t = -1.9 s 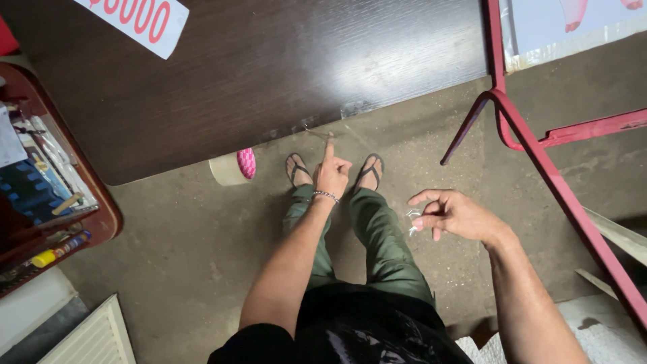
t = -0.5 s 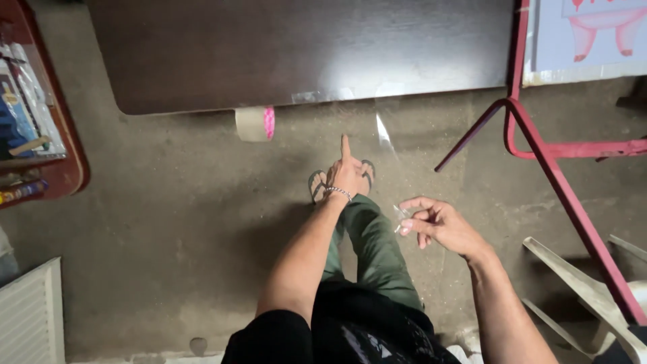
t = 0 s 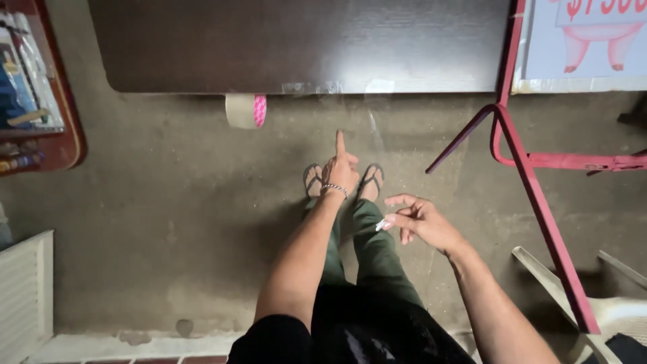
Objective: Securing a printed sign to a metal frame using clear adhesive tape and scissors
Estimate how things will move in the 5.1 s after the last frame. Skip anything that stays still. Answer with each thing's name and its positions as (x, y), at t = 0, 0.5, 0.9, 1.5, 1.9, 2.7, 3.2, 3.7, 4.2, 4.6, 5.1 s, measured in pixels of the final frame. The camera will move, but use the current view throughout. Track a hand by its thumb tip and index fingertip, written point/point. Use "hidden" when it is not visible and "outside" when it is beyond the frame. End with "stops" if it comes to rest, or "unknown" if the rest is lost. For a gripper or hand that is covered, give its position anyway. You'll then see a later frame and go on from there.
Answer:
long clear tape strip: (379, 152) (382, 157) (383, 159) (386, 160) (387, 160) (389, 159) (388, 159) (389, 158) (392, 158) (398, 156) (403, 151)
left hand: (347, 172)/(337, 136) (346, 172)/(338, 139) (353, 166)/(343, 143) (352, 167)/(338, 144) (354, 166)/(337, 146) (360, 165)/(341, 151) (361, 162)/(337, 151) (359, 165)/(335, 152) (362, 167)/(335, 157) stops
right hand: (387, 222)/(382, 204) (389, 226)/(381, 210) (412, 200)/(389, 205) (419, 196)/(393, 205) (421, 195)/(394, 203) (427, 193)/(397, 203) (429, 194)/(398, 203) (417, 204)/(396, 204) (416, 219)/(399, 208) (423, 215)/(405, 203) (429, 202)/(411, 196)

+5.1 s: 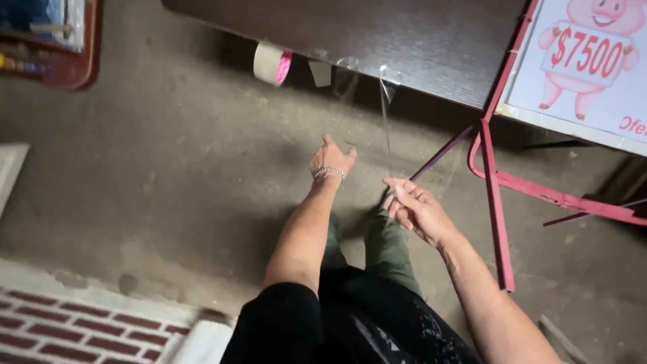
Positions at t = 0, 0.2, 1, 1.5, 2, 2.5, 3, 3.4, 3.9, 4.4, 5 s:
clear tape strip with crumpled end: (342, 101) (353, 109) (351, 113) (358, 108) (357, 106) (357, 109) (364, 114) (360, 109) (359, 106) (361, 110) (338, 190)
left hand: (354, 149)/(329, 142) (356, 149)/(330, 144) (355, 150)/(327, 144) (358, 149)/(328, 142) (356, 149)/(325, 141) (358, 148)/(327, 143) (362, 152)/(333, 145) (358, 155)/(335, 145) (351, 155)/(331, 137) (340, 149)/(330, 145) (340, 151)/(340, 157)
right hand: (399, 188)/(385, 183) (402, 189)/(388, 183) (408, 186)/(391, 179) (411, 183)/(394, 177) (409, 184)/(392, 179) (409, 183)/(393, 178) (410, 184)/(394, 178) (409, 182)/(394, 177) (408, 182)/(392, 177) (406, 185)/(391, 180) (397, 189)/(384, 180)

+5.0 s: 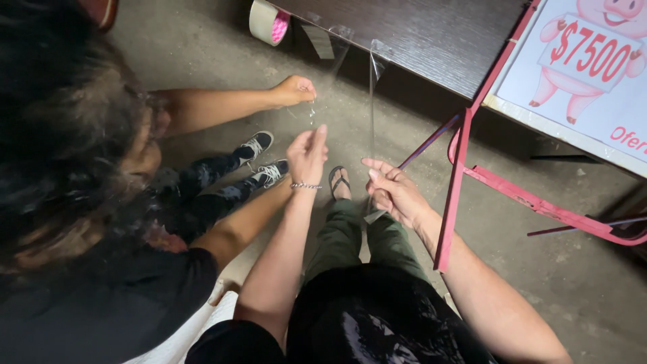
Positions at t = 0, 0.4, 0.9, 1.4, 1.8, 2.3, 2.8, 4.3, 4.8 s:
long clear tape strip: (372, 114) (366, 123) (361, 125) (357, 138) (389, 188) outside outside outside outside
left hand: (324, 127)/(324, 134) (371, 61)/(351, 86) (366, 69)/(360, 78) (388, 58)/(398, 58) (432, 232)/(447, 218) outside outside outside outside
right hand: (371, 172)/(363, 163) (354, 183)/(360, 162) (348, 187)/(363, 162) (353, 195)/(366, 168) (361, 223)/(367, 177) (405, 306)/(398, 266) outside/(484, 301) unknown

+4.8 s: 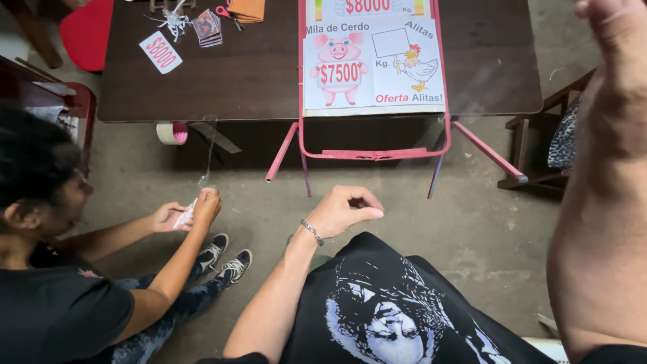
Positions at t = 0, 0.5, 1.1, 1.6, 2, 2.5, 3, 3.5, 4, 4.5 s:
long clear tape strip: (475, 111) (505, 185) (484, 155) (424, 58) (387, 51) (382, 32) (375, 46) (365, 45) (364, 51) (371, 44)
left hand: (381, 215)/(379, 213) (376, 231)/(371, 236) (339, 182)/(336, 178) (298, 58)/(296, 51) (289, 52)/(286, 49) (292, 42)/(293, 42) (289, 48)/(288, 45) (285, 48)/(285, 46) (288, 53)/(287, 51) (294, 48)/(294, 46)
right hand: outside/(589, 9) outside outside (565, 62)/(582, 58) (493, 51)/(496, 50) (470, 23)/(470, 24) (459, 46)/(463, 45) (451, 41)/(453, 42) (452, 44)/(453, 44) (458, 37)/(456, 39)

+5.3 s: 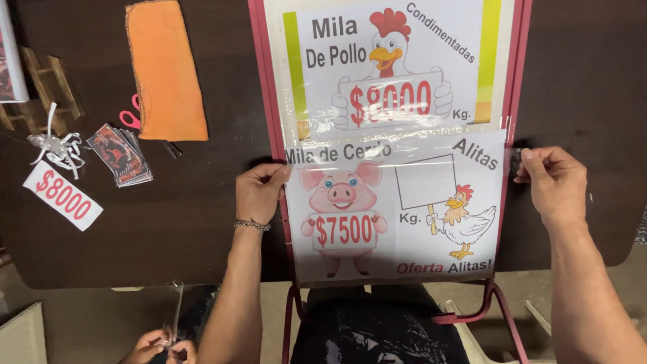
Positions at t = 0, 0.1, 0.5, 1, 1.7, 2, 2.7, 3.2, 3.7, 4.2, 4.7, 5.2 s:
long clear tape strip: (402, 168) (402, 168) (402, 163) (403, 162) (432, 204) (442, 210) (400, 175) (397, 168) (397, 164) (393, 217) (352, 202) (396, 185)
left hand: (289, 168)/(290, 171) (288, 167)/(290, 170) (290, 165)/(289, 170) (291, 162)/(291, 174) (309, 195)/(303, 204) (321, 196)/(311, 205) (281, 170)/(282, 187) (284, 168)/(285, 182) (286, 166)/(287, 180) (258, 217)/(263, 223) (237, 220)/(241, 233) (275, 189)/(277, 194)
right hand: (527, 151)/(527, 165) (525, 149)/(525, 163) (522, 145)/(522, 158) (523, 146)/(521, 161) (569, 205)/(568, 216) (582, 216)/(581, 224) (526, 158)/(525, 175) (517, 150)/(517, 165) (516, 148)/(517, 163) (530, 205)/(528, 216) (476, 165)/(474, 171) (529, 163)/(527, 176)

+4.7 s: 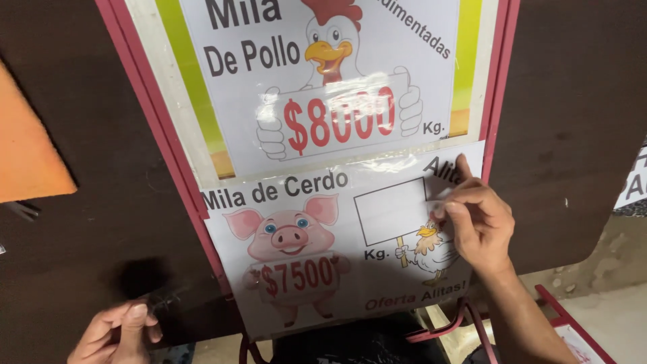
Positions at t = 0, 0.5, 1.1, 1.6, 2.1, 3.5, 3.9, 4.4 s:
long clear tape strip: (295, 261) (350, 226) (354, 192) (362, 182) (353, 185) stops
left hand: (139, 298)/(150, 314) (190, 246)/(195, 253) (205, 211)/(209, 225) (205, 212)/(209, 231) (207, 206)/(208, 227) (207, 207)/(211, 227) (210, 207)/(189, 241) (354, 247)/(323, 174)
right hand: (448, 203)/(446, 209) (506, 184)/(503, 201) (497, 156)/(494, 173) (488, 146)/(491, 156) (490, 154)/(489, 166) (482, 149)/(491, 169) stops

